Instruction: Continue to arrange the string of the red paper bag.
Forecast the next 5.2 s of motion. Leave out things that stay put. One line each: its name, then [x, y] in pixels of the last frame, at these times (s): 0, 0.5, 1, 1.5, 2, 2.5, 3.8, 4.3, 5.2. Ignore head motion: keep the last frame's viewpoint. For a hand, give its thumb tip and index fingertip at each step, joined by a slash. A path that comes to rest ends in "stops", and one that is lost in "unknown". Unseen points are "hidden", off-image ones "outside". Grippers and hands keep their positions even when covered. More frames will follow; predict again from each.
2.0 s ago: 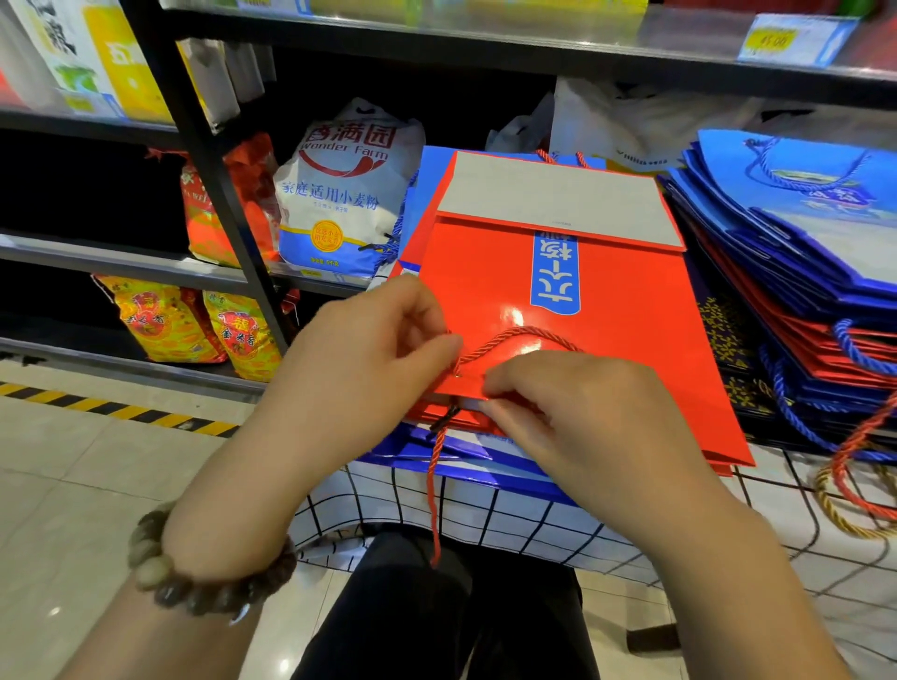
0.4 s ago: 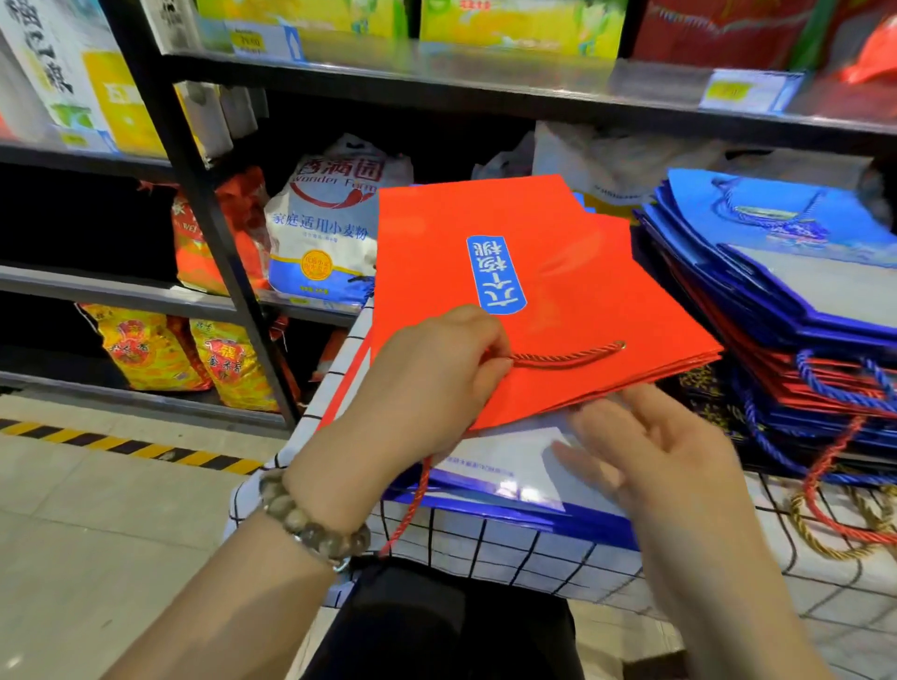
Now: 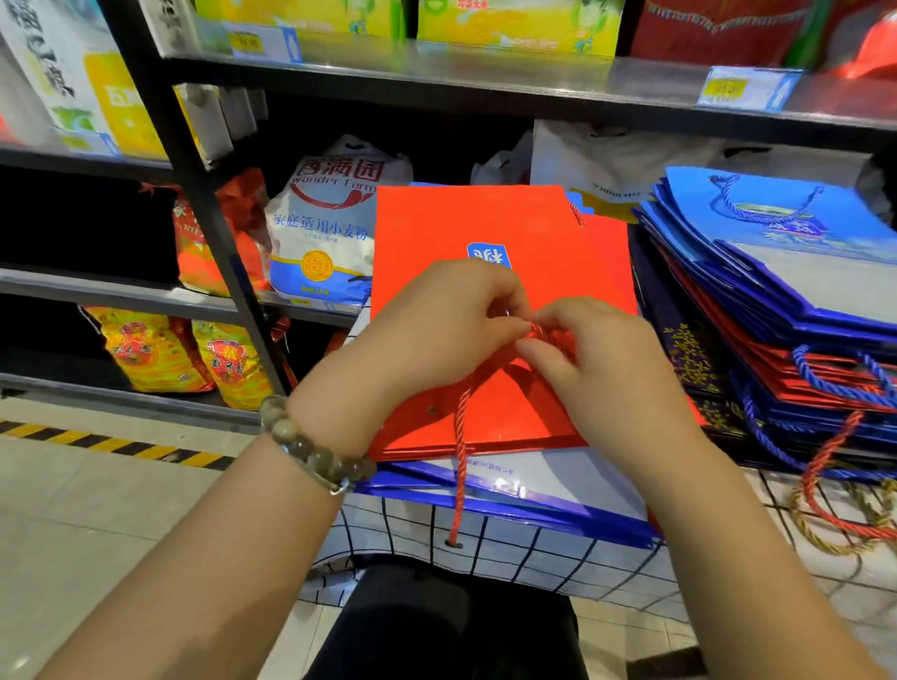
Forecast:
orange-red paper bag with blue label: [512, 308] [501, 314] [502, 316] [501, 315] [506, 318] [513, 302] [518, 289] [530, 172] [701, 23]
left hand: [525, 322]/[527, 325] [439, 376]/[436, 368] [446, 396]/[448, 355] [442, 361]/[423, 389] [468, 371]/[437, 389] [455, 369]/[456, 403] [449, 332]/[441, 347] [410, 212]/[428, 195] [489, 51]/outside
right hand: [511, 338]/[519, 332] [619, 276]/[624, 272] [450, 399]/[456, 402] [461, 402]/[461, 383] [488, 407]/[486, 398] [454, 393]/[462, 398] [486, 401]/[486, 369] [692, 231]/[735, 149] [763, 31]/outside

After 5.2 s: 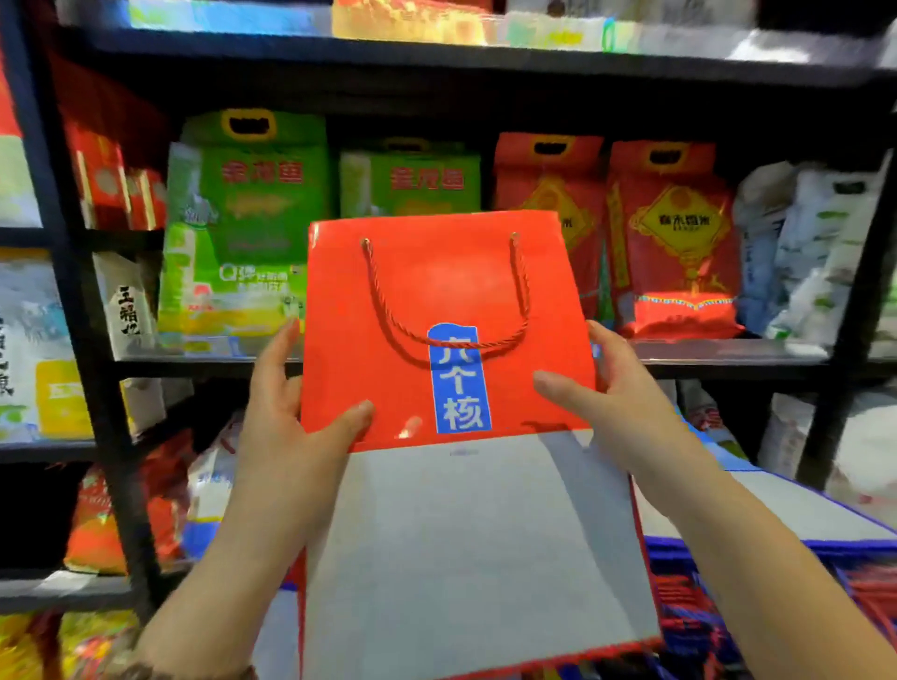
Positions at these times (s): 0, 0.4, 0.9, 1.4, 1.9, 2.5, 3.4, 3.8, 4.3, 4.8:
orange-red paper bag with blue label: [462, 435] [655, 410] [679, 473] [658, 482] [649, 488] [641, 468] stops
red paper bag with blue trim and gold character: [280, 624] [280, 624] [280, 624] [280, 624] [280, 624] [280, 624] [376, 544] [385, 412] [389, 393] [395, 530]
left hand: [370, 401]/[305, 314] [597, 401]/[542, 341] [653, 454]/[597, 441] [672, 515]/[635, 478] [681, 524]/[641, 494] [547, 490]/[535, 483] [483, 558]/[478, 497] [466, 484]/[471, 427] [410, 391]/[425, 378] [445, 600]/[453, 605]
right hand: [525, 385]/[554, 328] [691, 400]/[714, 354] [733, 469]/[752, 444] [645, 486]/[658, 477] [643, 510]/[655, 488] [556, 427]/[538, 410] [420, 393]/[457, 370] [436, 278]/[472, 255] [453, 366]/[475, 361] [424, 639]/[435, 610]

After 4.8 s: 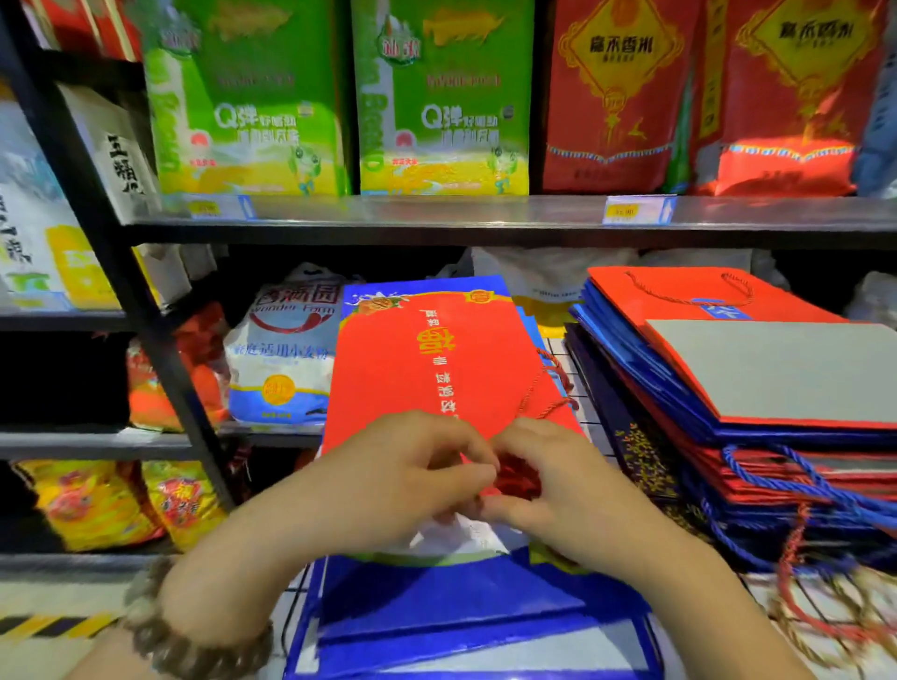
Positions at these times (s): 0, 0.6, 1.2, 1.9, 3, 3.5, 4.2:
red paper bag with blue trim and gold character: [442, 393] [437, 392] [443, 399] [439, 397] [419, 411] [415, 399] [411, 442]
left hand: [496, 468]/[506, 474] [485, 454]/[500, 393] [472, 420]/[473, 441] [458, 482]/[468, 484] [417, 362]/[405, 383] [369, 397]/[372, 403] [407, 561]/[386, 544]
right hand: [471, 503]/[481, 476] [453, 390]/[475, 403] [519, 326]/[518, 320] [573, 380]/[555, 359] [434, 417]/[452, 416] [416, 445]/[416, 439] [393, 510]/[404, 527]

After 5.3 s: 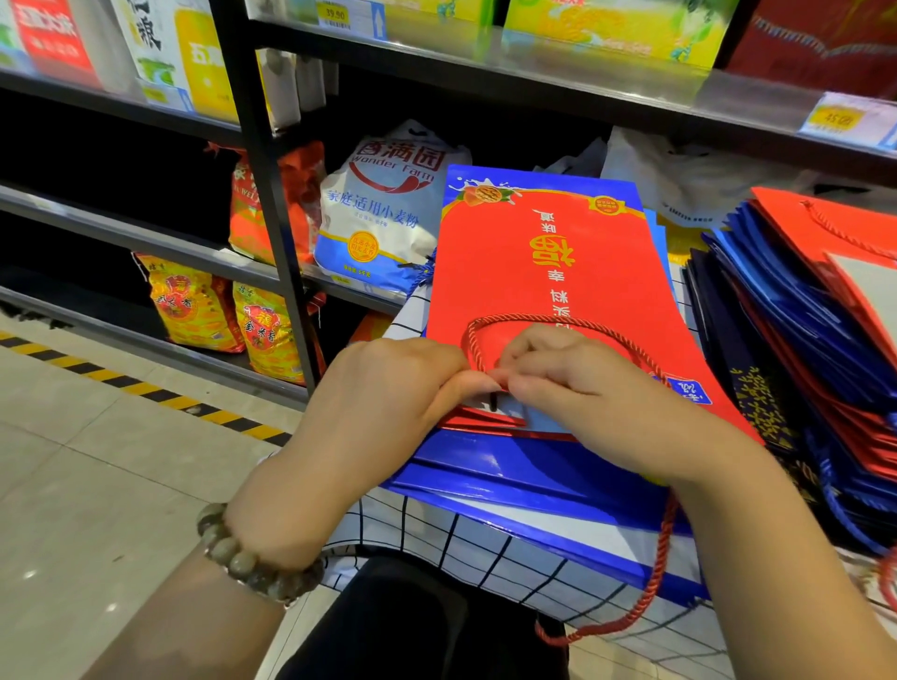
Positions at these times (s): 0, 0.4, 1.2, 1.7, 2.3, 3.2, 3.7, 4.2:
red paper bag with blue trim and gold character: [558, 287] [563, 287] [576, 301] [581, 299] [594, 272] [596, 293] [580, 287] [595, 293]
left hand: [502, 370]/[462, 388] [511, 388]/[460, 407] [536, 364]/[510, 357] [502, 344]/[500, 336] [473, 283]/[458, 233] [576, 403]/[583, 324] [504, 406]/[436, 411] [540, 281]/[556, 288]
right hand: [501, 389]/[486, 402] [523, 386]/[490, 387] [514, 426]/[524, 402] [518, 440]/[518, 417] [614, 365]/[610, 375] [592, 414]/[599, 456] [544, 378]/[543, 337] [527, 405]/[546, 440]

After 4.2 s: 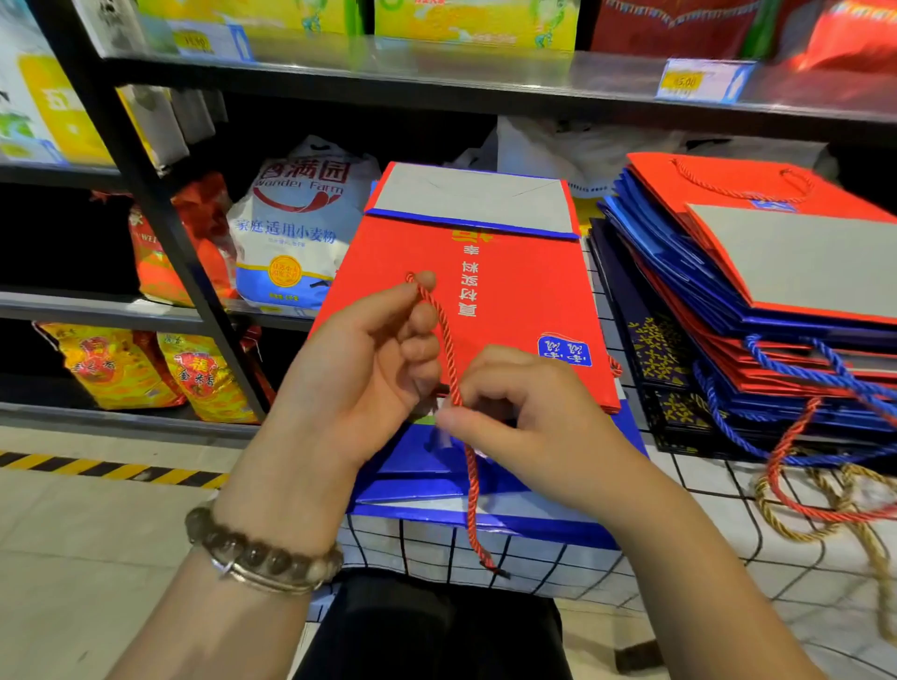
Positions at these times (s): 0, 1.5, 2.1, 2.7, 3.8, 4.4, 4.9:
red paper bag with blue trim and gold character: [472, 280] [469, 285] [474, 284] [483, 283] [495, 218] outside [574, 99]
left hand: [420, 279]/[438, 283] [526, 382]/[527, 338] [548, 345]/[504, 375] [553, 352]/[516, 376] [431, 257]/[427, 251] [375, 87]/outside [430, 7]/outside
right hand: [432, 399]/[456, 427] [546, 332]/[552, 348] [559, 367]/[521, 356] [554, 374]/[531, 361] [584, 317]/[569, 254] [626, 28]/[637, 10] [720, 94]/outside

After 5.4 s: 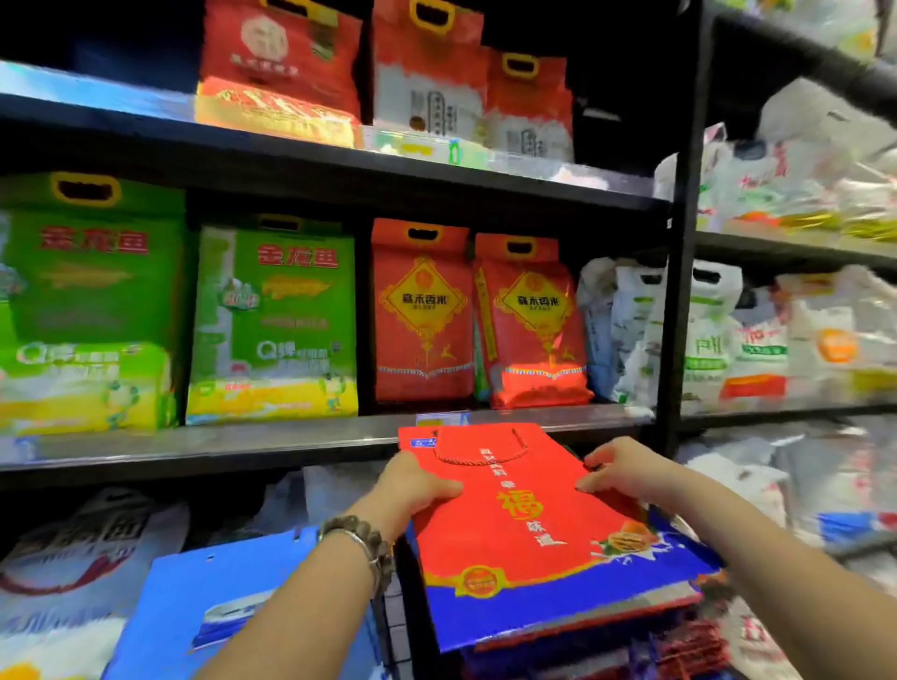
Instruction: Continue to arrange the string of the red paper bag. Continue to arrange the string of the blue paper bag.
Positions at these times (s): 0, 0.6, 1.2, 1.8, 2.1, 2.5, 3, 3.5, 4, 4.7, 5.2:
red paper bag with blue trim and gold character: [526, 519] [536, 551] [513, 573] [502, 540] stops
blue paper bag with drink can picture: [217, 617] [217, 617] [217, 617] [217, 617] outside outside outside outside [220, 520] [205, 544] [244, 663]
left hand: [459, 494]/[456, 475] [520, 516]/[482, 486] [540, 587]/[501, 556] [375, 644]/[369, 593] outside/[327, 636] outside outside/[307, 666] outside outside outside outside
right hand: [573, 489]/[587, 477] [546, 497]/[560, 502] [517, 575]/[532, 545] [448, 502]/[451, 484] [287, 571]/[289, 543] [256, 605]/[297, 546] [277, 552]/[305, 518] [273, 536]/[302, 509] [299, 392]/[326, 386] [271, 533]/[292, 534] outside

